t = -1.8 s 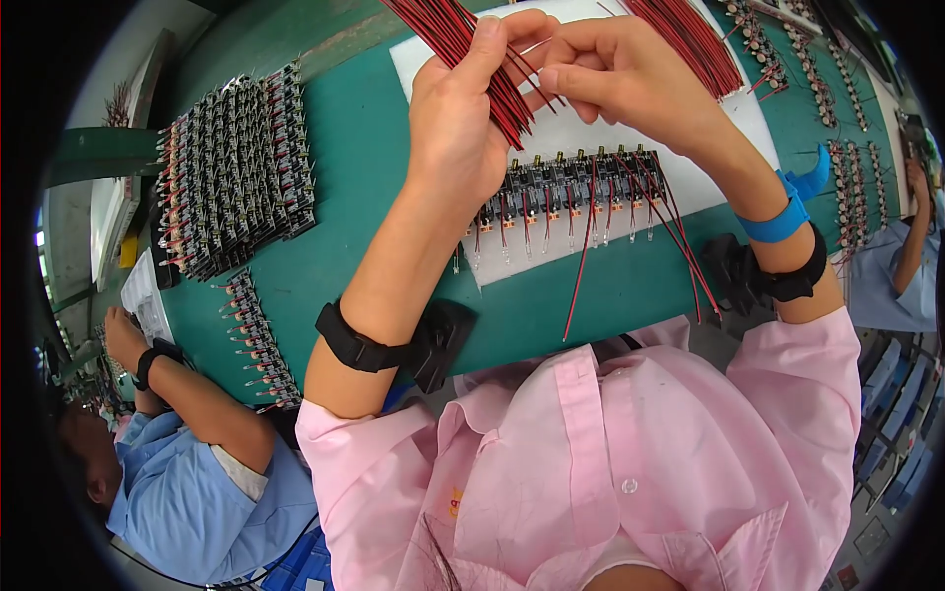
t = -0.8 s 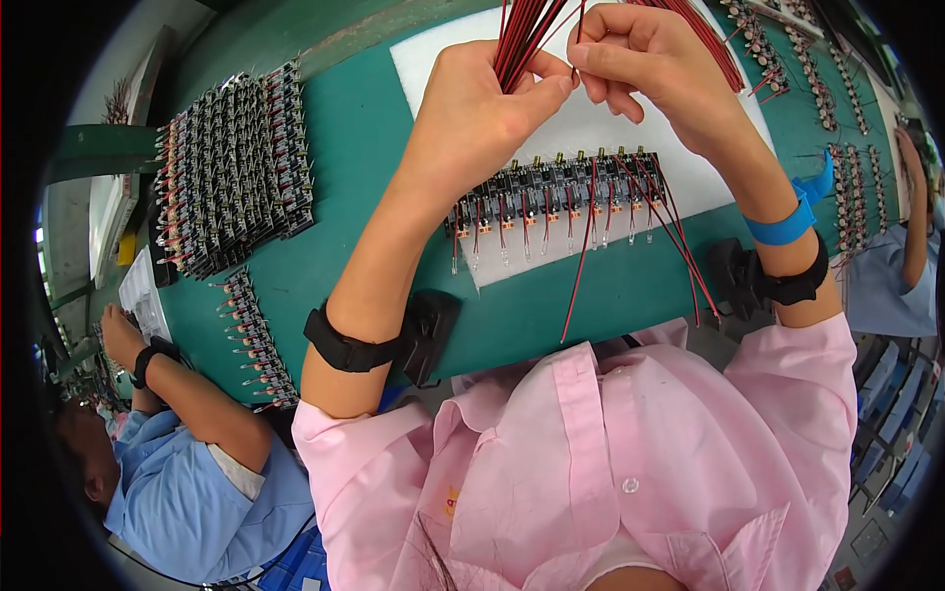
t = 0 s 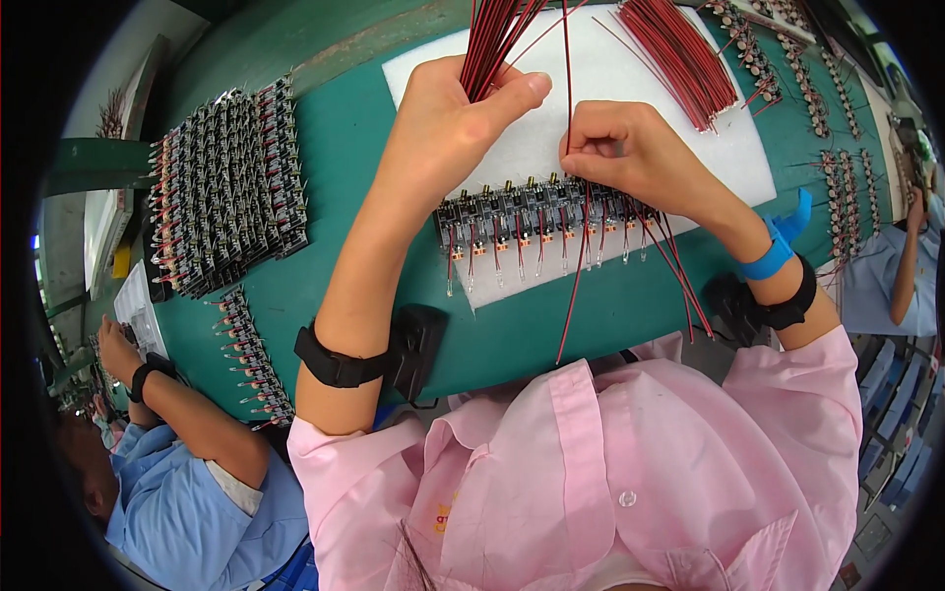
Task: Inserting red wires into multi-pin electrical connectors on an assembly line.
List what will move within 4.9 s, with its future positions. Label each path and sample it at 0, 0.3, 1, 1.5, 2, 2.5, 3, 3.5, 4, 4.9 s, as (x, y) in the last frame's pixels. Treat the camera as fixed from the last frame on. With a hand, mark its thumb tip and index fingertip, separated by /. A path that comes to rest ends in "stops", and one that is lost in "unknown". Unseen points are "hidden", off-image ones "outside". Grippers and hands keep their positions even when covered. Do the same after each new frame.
bundle of red and black wires: (487, 52) (491, 55) (424, 66) (440, 65) (441, 63) (476, 46) (495, 56) (501, 62) (438, 53) (440, 54)
red and black wire: (567, 74) (581, 136) (600, 280) stops
red and black wire: hidden hidden hidden hidden (479, 20) outside (565, 30) (569, 57) (543, 91) (533, 101)
left hand: (548, 87)/(524, 109) (546, 87)/(527, 110) (441, 29)/(481, 47) (452, 24)/(510, 34) (461, 24)/(519, 35) (543, 62)/(539, 86) (551, 85)/(539, 98) (556, 100)/(536, 109) (521, 43)/(495, 71) unknown

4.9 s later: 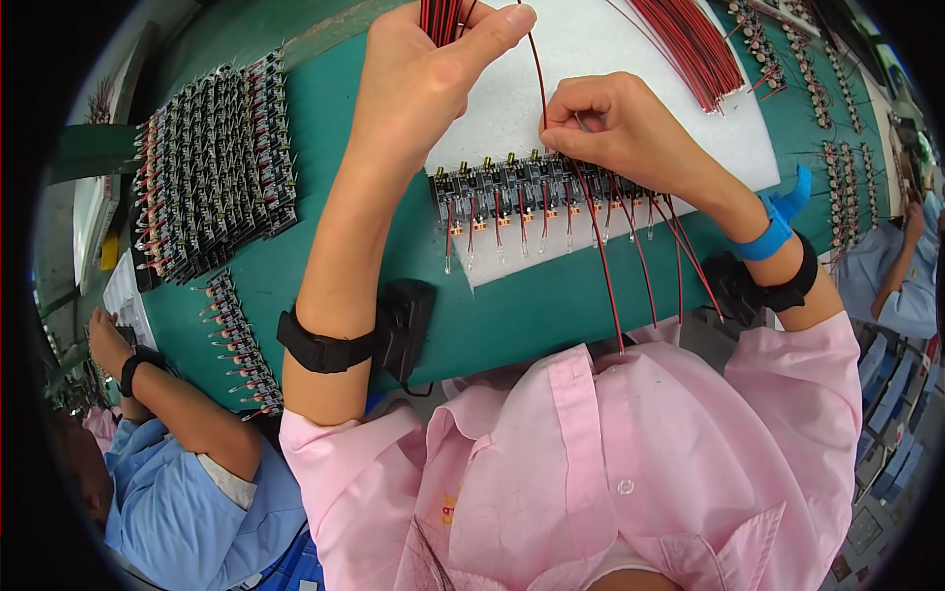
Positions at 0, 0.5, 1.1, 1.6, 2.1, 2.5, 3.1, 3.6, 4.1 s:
bundle of red and black wires: (441, 20) (442, 20) (390, 30) (440, 31) (441, 13) (455, 26) (453, 33) (507, 40) (418, 33)
red and black wire: (537, 71) (537, 71) (554, 268) (546, 253) stops
red and black wire: hidden hidden hidden hidden outside outside outside (524, 21) (525, 59)
right hand: (553, 138)/(565, 139) (556, 140)/(565, 139) (584, 168)/(571, 157) (497, 57)/(507, 72) (531, 9)/(545, 35) (515, 33)/(534, 51) (527, 32)/(536, 51) (531, 62)/(538, 59) (537, 148)/(548, 142)

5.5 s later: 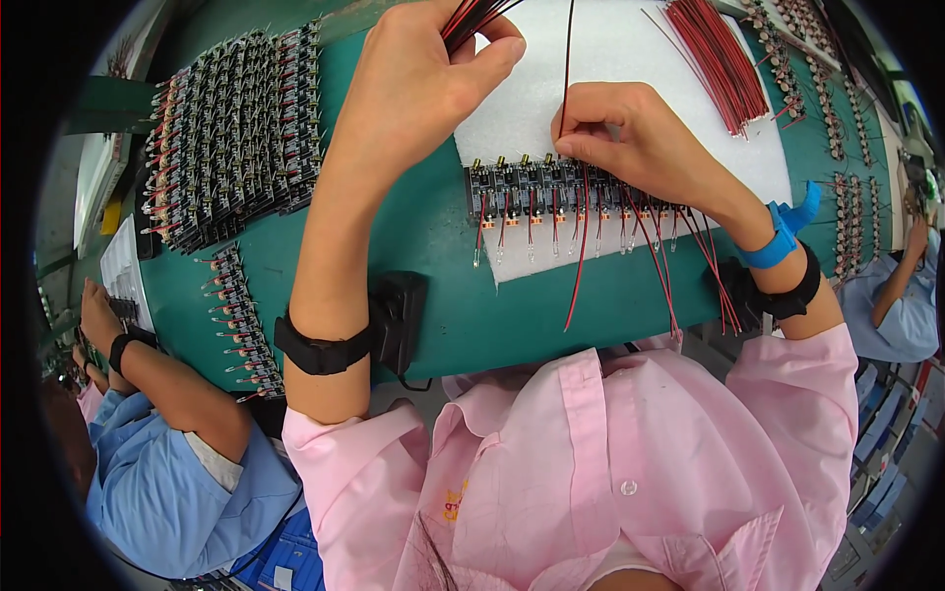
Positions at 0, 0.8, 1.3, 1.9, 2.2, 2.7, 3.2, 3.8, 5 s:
bundle of red and black wires: (470, 21) (384, 3) (424, 23) (450, 46) (491, 3) (512, 32) (412, 35) stops
red and black wire: (569, 62) (566, 127) (610, 270) stops
red and black wire: hidden hidden hidden outside outside (567, 11) (533, 69) (521, 71) (514, 81)
left hand: (526, 40)/(501, 53) outside/(454, 7) (448, 0)/(509, 17) outside/(527, 13) (528, 25)/(532, 60) (543, 80)/(526, 90) (500, 45)/(479, 63) (501, 25)/(476, 56) (501, 22)/(470, 52)
right hand: (567, 146)/(573, 139) (575, 160)/(574, 150) (577, 129)/(578, 123) (539, 55)/(552, 74) (560, 37)/(565, 59) (551, 61)/(569, 74) (551, 146)/(569, 150) (548, 148)/(557, 149) (546, 155)/(551, 145)

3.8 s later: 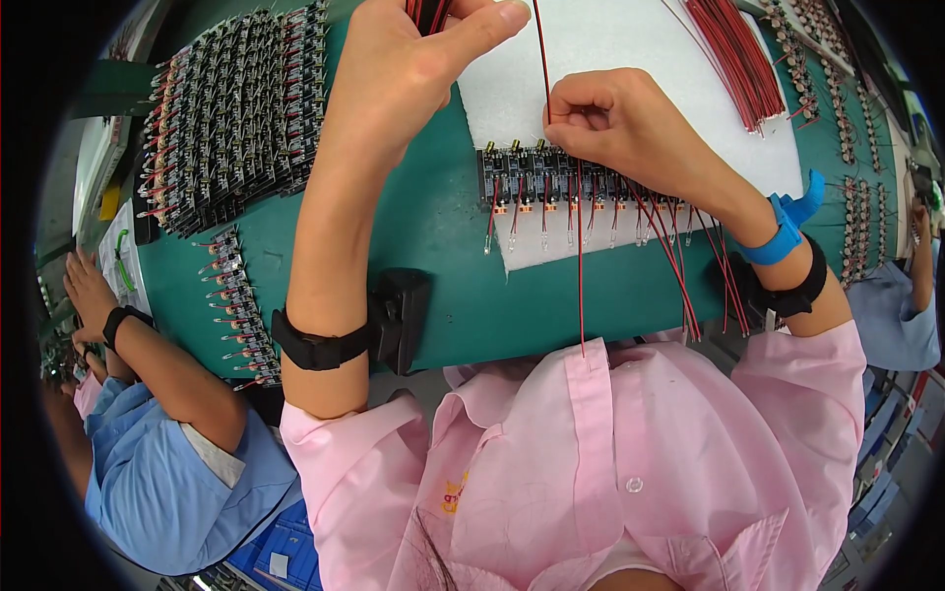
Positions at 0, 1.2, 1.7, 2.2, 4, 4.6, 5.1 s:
bundle of red and black wires: (428, 15) (425, 14) (420, 41) (453, 29) outside outside outside
red and black wire: (542, 52) (534, 62) (572, 264) stops
left hand: (523, 3)/(495, 34) outside/(490, 29) outside outside (572, 42)/(553, 51) (567, 52)/(554, 56) (552, 51)/(540, 58)
right hand: (565, 134)/(574, 135) (563, 141)/(568, 130) (582, 154)/(577, 146) (511, 64)/(538, 78) (575, 13)/(582, 34) (572, 21)/(583, 40) (567, 28)/(575, 40)

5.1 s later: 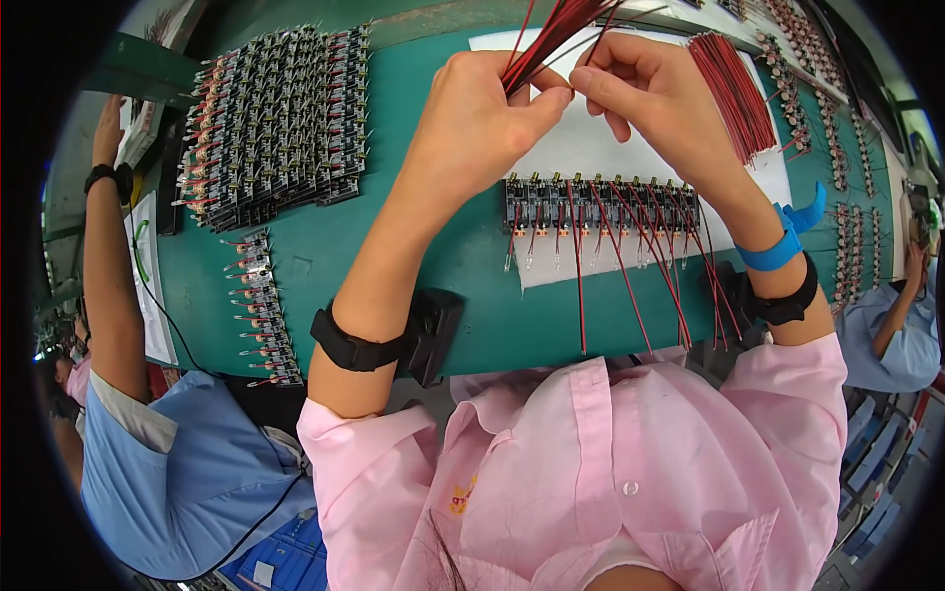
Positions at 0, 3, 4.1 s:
bundle of red and black wires: (543, 47) (471, 45) (443, 38)
red and black wire: (602, 33) (549, 88) (519, 97)
left hand: (564, 98)/(553, 103) (535, 74)/(509, 83) (519, 52)/(495, 63)
right hand: (577, 78)/(583, 88) (551, 168)/(565, 166) (550, 167)/(556, 159)

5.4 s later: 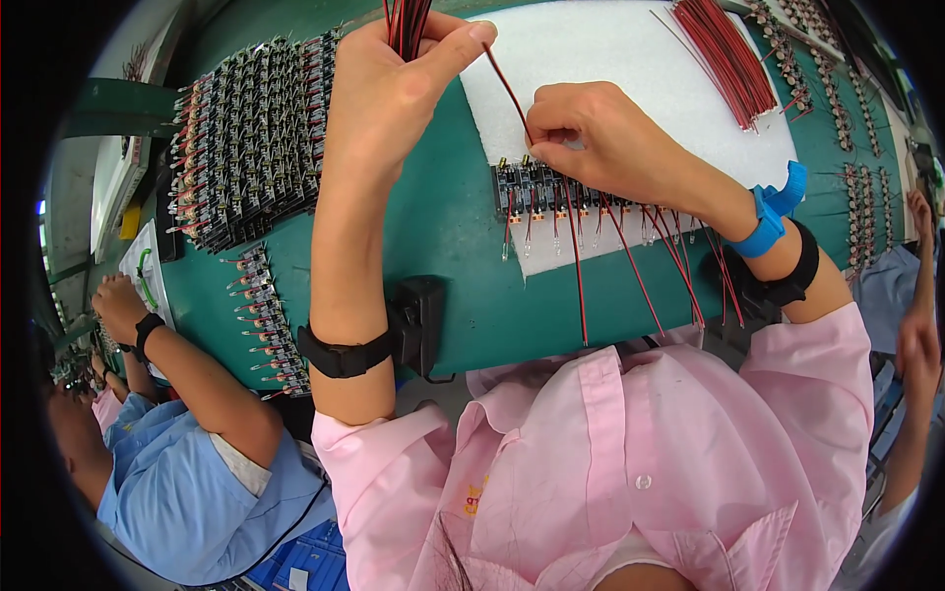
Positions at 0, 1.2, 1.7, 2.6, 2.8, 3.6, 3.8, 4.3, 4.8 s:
bundle of red and black wires: (408, 27) (414, 27) (416, 29) (423, 28) (423, 28) (447, 48) (450, 44) (434, 21) (466, 26)
red and black wire: (506, 89) (529, 70) (527, 77) (527, 82) (524, 113) (559, 270) stops
red and black wire: hidden hidden hidden hidden hidden hidden hidden (506, 55) outside
left hand: (487, 34)/(471, 47) (495, 37)/(476, 48) (497, 36)/(474, 48) (499, 37)/(476, 51) (502, 34)/(477, 49) (468, 15)/(526, 31) (467, 13)/(530, 29) outside/(497, 60) (537, 41)/(546, 74)
right hand: (542, 146)/(549, 140) (546, 150)/(559, 144) (545, 151)/(558, 145) (546, 150)/(556, 145) (547, 155)/(553, 148) (520, 95)/(524, 104) (514, 97)/(517, 104) (529, 88)/(547, 102) (548, 33)/(559, 49)

